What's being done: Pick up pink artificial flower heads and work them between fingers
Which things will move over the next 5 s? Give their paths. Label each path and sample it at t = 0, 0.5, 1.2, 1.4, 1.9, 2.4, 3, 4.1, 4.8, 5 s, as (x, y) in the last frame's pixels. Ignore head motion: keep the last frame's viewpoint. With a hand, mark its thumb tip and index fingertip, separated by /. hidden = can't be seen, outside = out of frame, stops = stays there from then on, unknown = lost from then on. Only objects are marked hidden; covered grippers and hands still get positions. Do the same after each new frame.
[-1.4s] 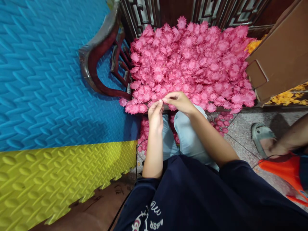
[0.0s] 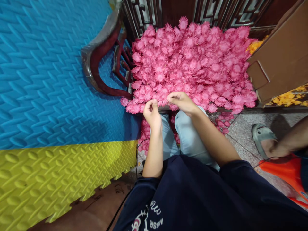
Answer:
pink artificial flower head: (166, 99) (181, 84) (162, 98) (163, 100) (164, 98) hidden hidden hidden hidden hidden
left hand: (155, 98)/(156, 102) (139, 101)/(144, 104) (163, 101)/(157, 98) (162, 101)/(159, 100) (159, 103)/(158, 102) (142, 112)/(134, 110) (148, 107)/(146, 108) (149, 96)/(150, 100) (159, 94)/(158, 98) (159, 95)/(158, 96)
right hand: (165, 99)/(168, 101) (182, 86)/(181, 87) (162, 106)/(166, 100) (163, 103)/(169, 102) (164, 100)/(169, 99) (172, 79)/(172, 81) (165, 94)/(167, 97) (160, 91)/(163, 91) (166, 91)/(159, 89) (160, 92)/(160, 90)

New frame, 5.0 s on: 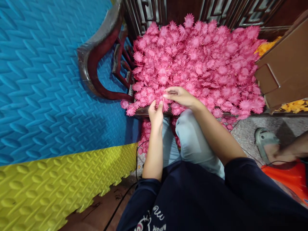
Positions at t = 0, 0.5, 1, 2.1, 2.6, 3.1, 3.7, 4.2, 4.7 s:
pink artificial flower head: hidden hidden hidden hidden (209, 46) (196, 57) (188, 65) (187, 73) hidden
left hand: (163, 100)/(162, 101) (158, 102)/(147, 97) (162, 105)/(153, 100) (161, 70)/(158, 64) (177, 74)/(180, 74) (187, 69)/(188, 69) (187, 62)/(185, 69) (184, 77)/(184, 80) (165, 71)/(158, 63)
right hand: (165, 97)/(165, 95) (169, 93)/(172, 91) (174, 86)/(178, 90) (179, 63)/(182, 71) (212, 36)/(207, 53) (197, 49)/(197, 59) (186, 56)/(188, 72) (205, 46)/(198, 57) (213, 52)/(208, 56)

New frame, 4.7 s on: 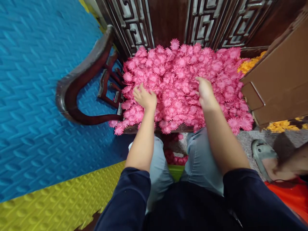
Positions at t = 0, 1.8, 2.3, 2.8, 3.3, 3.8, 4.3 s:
left hand: (152, 93)/(145, 84) (131, 87)/(132, 87) (155, 91)/(155, 92) (162, 95)/(160, 92) (167, 88)/(163, 84) (172, 104)/(168, 92) (148, 84)/(146, 79)
right hand: (196, 75)/(193, 77) (192, 77)/(193, 77) (201, 78)/(198, 77) (186, 95)/(188, 88) (187, 87)/(183, 78) (211, 73)/(219, 69) (198, 76)/(217, 67)

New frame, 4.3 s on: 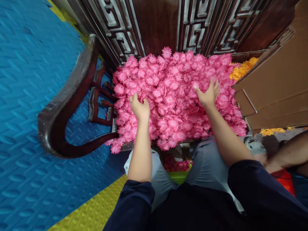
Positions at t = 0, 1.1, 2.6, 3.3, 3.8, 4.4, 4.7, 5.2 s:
small stack of pink flower heads: hidden (198, 90) hidden (167, 94) (162, 94) (166, 92) (162, 96) (166, 91)
left hand: (143, 100)/(140, 94) (157, 99)/(159, 98) (154, 96)/(149, 92) (164, 96)/(163, 102) (155, 95)/(151, 92) (146, 94)/(146, 93) (160, 95)/(160, 94) (143, 94)/(140, 90)
right hand: (194, 88)/(211, 78) (193, 82)/(197, 82) unknown

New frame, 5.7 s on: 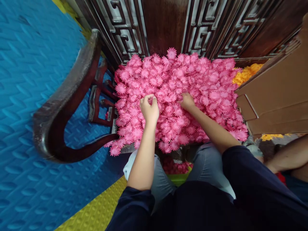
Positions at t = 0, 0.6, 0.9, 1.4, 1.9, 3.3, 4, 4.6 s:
stack of pink flower heads: hidden hidden (183, 90) (180, 110) (191, 112) stops
left hand: (154, 98)/(155, 97) (160, 99)/(162, 98) (166, 97)/(167, 97) (176, 103)/(174, 104) (176, 103)/(170, 102) (191, 106)/(190, 106) (184, 105)/(186, 105) (184, 107)/(182, 109)
right hand: (179, 101)/(181, 95) (182, 99)/(183, 97) (184, 92)/(186, 96) (181, 104)/(178, 107) (191, 103)/(189, 102) (196, 110)/(192, 108) (193, 108)/(190, 104) (190, 110)/(187, 106)

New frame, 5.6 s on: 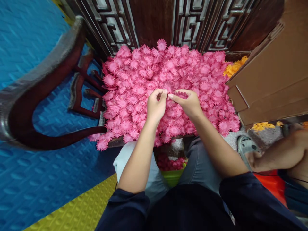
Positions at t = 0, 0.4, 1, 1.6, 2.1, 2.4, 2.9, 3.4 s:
left hand: (168, 89)/(168, 95) (140, 85)/(144, 91) (156, 88)/(156, 88) (174, 96)/(173, 96) (174, 95)/(173, 93) (171, 96)/(172, 96) stops
right hand: (167, 96)/(171, 95) (168, 97)/(170, 97) (174, 92)/(177, 92) (173, 93)/(175, 94) (176, 93)/(176, 94) (174, 96)/(174, 96) stops

